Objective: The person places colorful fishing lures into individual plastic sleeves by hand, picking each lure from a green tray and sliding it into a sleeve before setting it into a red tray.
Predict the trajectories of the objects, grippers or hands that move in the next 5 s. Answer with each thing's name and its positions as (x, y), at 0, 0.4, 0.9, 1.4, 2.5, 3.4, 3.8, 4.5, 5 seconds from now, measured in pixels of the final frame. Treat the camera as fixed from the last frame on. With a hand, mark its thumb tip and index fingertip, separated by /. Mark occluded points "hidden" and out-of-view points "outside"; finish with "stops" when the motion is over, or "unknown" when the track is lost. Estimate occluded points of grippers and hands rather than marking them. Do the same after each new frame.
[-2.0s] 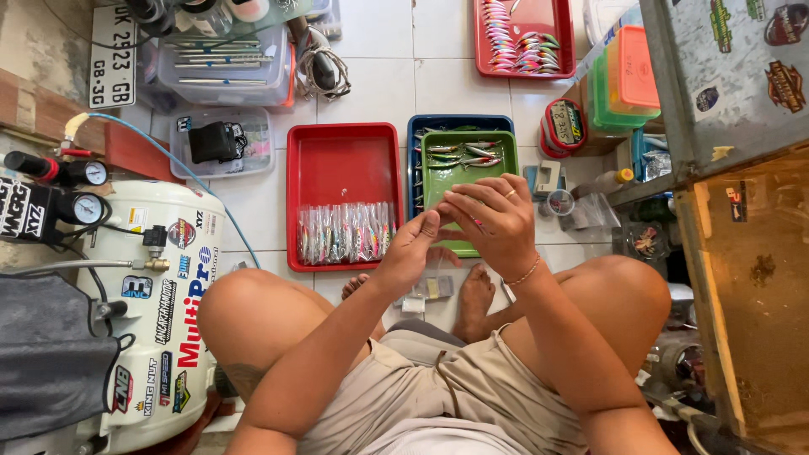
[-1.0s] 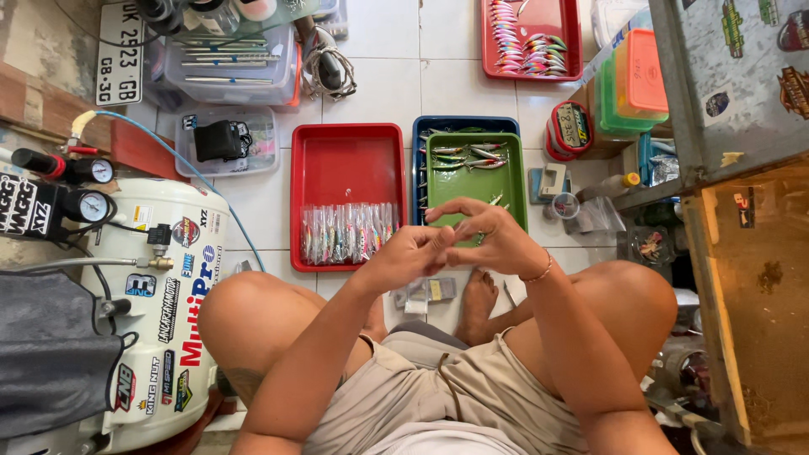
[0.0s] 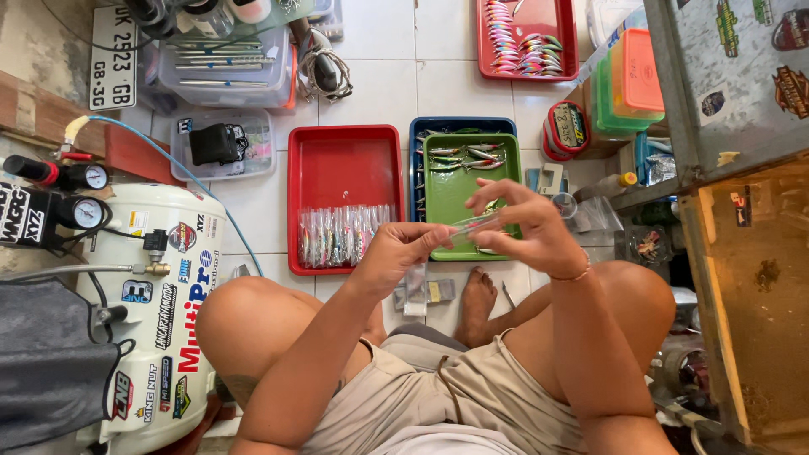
green spotted fishing lure: hidden (486, 205) (486, 205) (486, 205) (476, 190) (446, 202) (463, 231) (449, 236) (440, 228)
clear plastic sleeve: (471, 226) (492, 413) hidden hidden (390, 197) (458, 218) (464, 233) (470, 232) (471, 229)
left hand: (446, 231)/(451, 229) (466, 406)/(500, 395) (453, 402)/(505, 403) (438, 352)/(472, 357) (367, 205)/(385, 193) (436, 221)/(452, 219) (443, 230)/(466, 233) (444, 231)/(470, 235) (444, 235)/(477, 232)
right hand: (475, 239)/(475, 239) (631, 143)/(632, 139) (558, 157)/(563, 151) (499, 208)/(511, 222) (487, 179)/(493, 176) (523, 197)/(533, 182) (516, 219)/(526, 206) (499, 222)/(512, 205) (505, 194)/(520, 183)

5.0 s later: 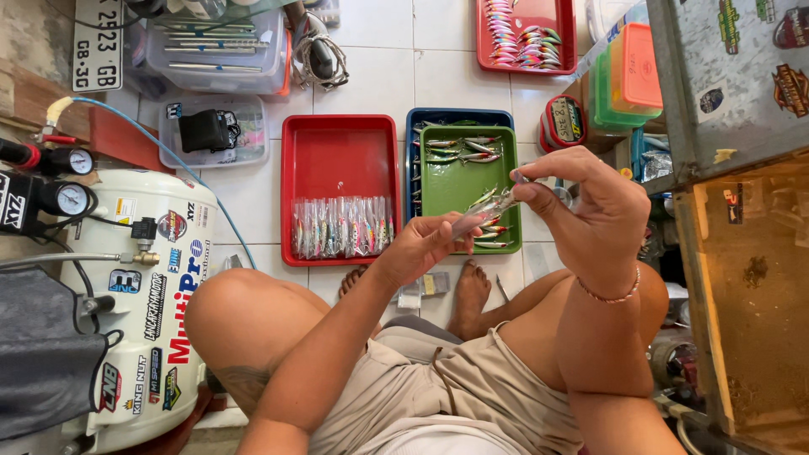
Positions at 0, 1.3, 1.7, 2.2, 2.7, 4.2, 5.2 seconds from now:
green spotted fishing lure: (493, 207) (490, 191) (489, 191) (466, 198) (461, 202) (411, 189) (429, 194)
clear plastic sleeve: (474, 220) (466, 204) (464, 206) (457, 208) (456, 209) (421, 192) (443, 193)
left hand: (447, 226)/(480, 224) (428, 205)/(466, 209) (429, 206)/(468, 209) (430, 206)/(461, 206) (432, 206)/(461, 204) (371, 176)/(370, 142) (398, 181)/(398, 161)
right hand: (514, 184)/(529, 173) (508, 164)/(518, 150) (499, 160)/(509, 146) (473, 164)/(479, 155) (473, 171)/(477, 158) (445, 211)/(453, 190) (466, 201)/(467, 178)

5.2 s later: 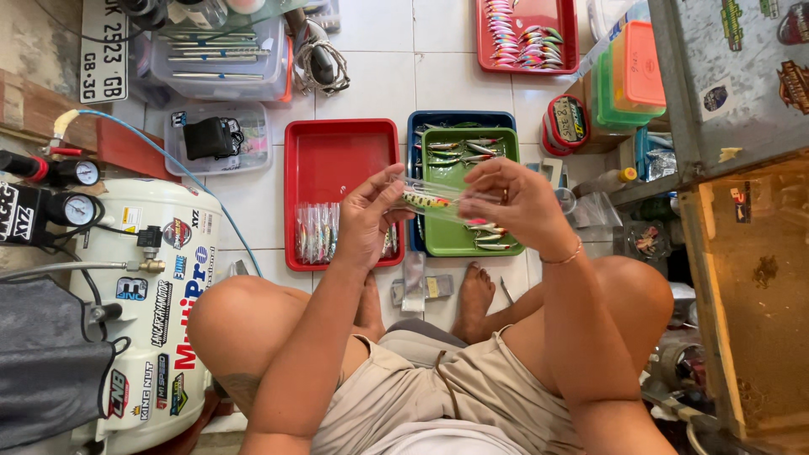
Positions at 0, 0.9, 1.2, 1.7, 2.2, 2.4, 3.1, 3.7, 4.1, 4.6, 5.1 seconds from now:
green spotted fishing lure: (426, 200) (458, 211) (449, 212) (368, 169) (339, 203) (329, 214) (304, 243) stops
clear plastic sleeve: (437, 201) (453, 194) (439, 199) (360, 159) (303, 227) (303, 229) stops
clear plastic sleeve: hidden hidden hidden hidden hidden hidden (409, 278) (425, 209) (451, 203) (448, 223) (449, 247)
left hand: (397, 187)/(397, 167) (454, 215)/(456, 201) (452, 218)/(452, 204) (375, 174)/(367, 171) (326, 249)/(320, 247) (323, 249)/(323, 248) (283, 244)/(286, 252) (417, 178)/(447, 184) (439, 205)/(452, 184) (436, 208)/(468, 208) (453, 234)/(450, 275)
right hand: (464, 206)/(465, 183) (453, 180)/(446, 179) (446, 184)/(443, 188) (430, 233)/(433, 207) (411, 283)/(420, 252) (413, 282)/(417, 249) (417, 267)/(418, 264) (446, 190)/(431, 176) (456, 197)/(452, 184) (455, 207)/(459, 207) (453, 256)/(437, 262)

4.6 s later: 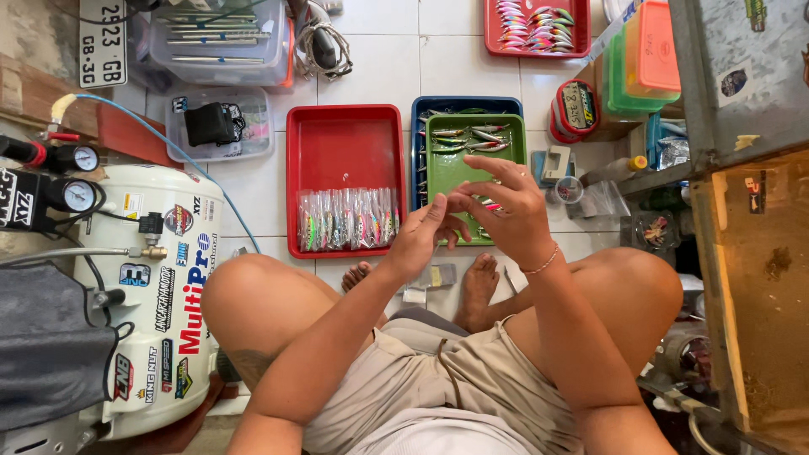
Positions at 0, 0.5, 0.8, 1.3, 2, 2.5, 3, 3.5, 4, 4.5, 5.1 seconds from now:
clear plastic sleeve: (453, 210) (453, 235) (464, 217) (481, 246) hidden hidden (382, 158) (443, 197) (459, 225) stops
silver-gray fishing lure: (489, 188) (489, 188) (489, 188) (489, 188) (488, 192) (481, 179) (506, 120) (517, 172) (522, 222) (516, 223) (521, 216)
left hand: (440, 194)/(473, 194) (457, 221)/(454, 263) (451, 203)/(460, 232) (455, 234)/(471, 228) (425, 315)/(474, 329) (419, 303)/(460, 317) (368, 170)/(382, 157) (432, 203)/(448, 195) (446, 227)/(469, 221) stops
right hand: (460, 193)/(464, 193) (457, 244)/(440, 250) (452, 220)/(455, 219) (613, 113)/(597, 144) (505, 178)/(514, 190) (494, 167)/(498, 176) (515, 91)/(521, 88) (530, 157)/(540, 136) (492, 222)/(501, 202) (489, 230)/(497, 205) (486, 219)/(495, 200)

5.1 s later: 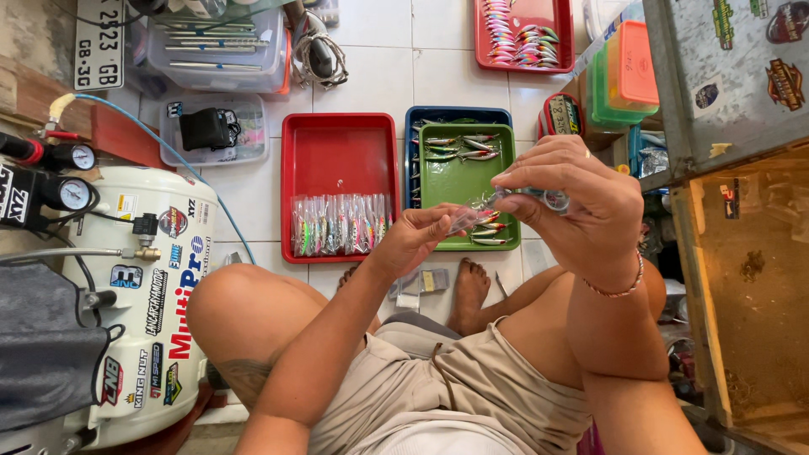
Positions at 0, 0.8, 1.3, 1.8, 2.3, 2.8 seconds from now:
clear plastic sleeve: (463, 220) (464, 217) (457, 210) (455, 210) (447, 217) (450, 196)
silver-gray fishing lure: (528, 195) (539, 180) (554, 187) (542, 183) (540, 185) (529, 188)
left hand: (447, 222)/(467, 216) (448, 220)/(467, 219) (439, 215)/(460, 214) (438, 213)/(457, 212) (435, 215)/(459, 209) (433, 212)/(454, 205)
right hand: (494, 202)/(502, 184) (548, 183)/(558, 162) (555, 190)/(568, 168) (539, 183)/(552, 164) (540, 186)/(553, 165) (530, 187)/(542, 164)

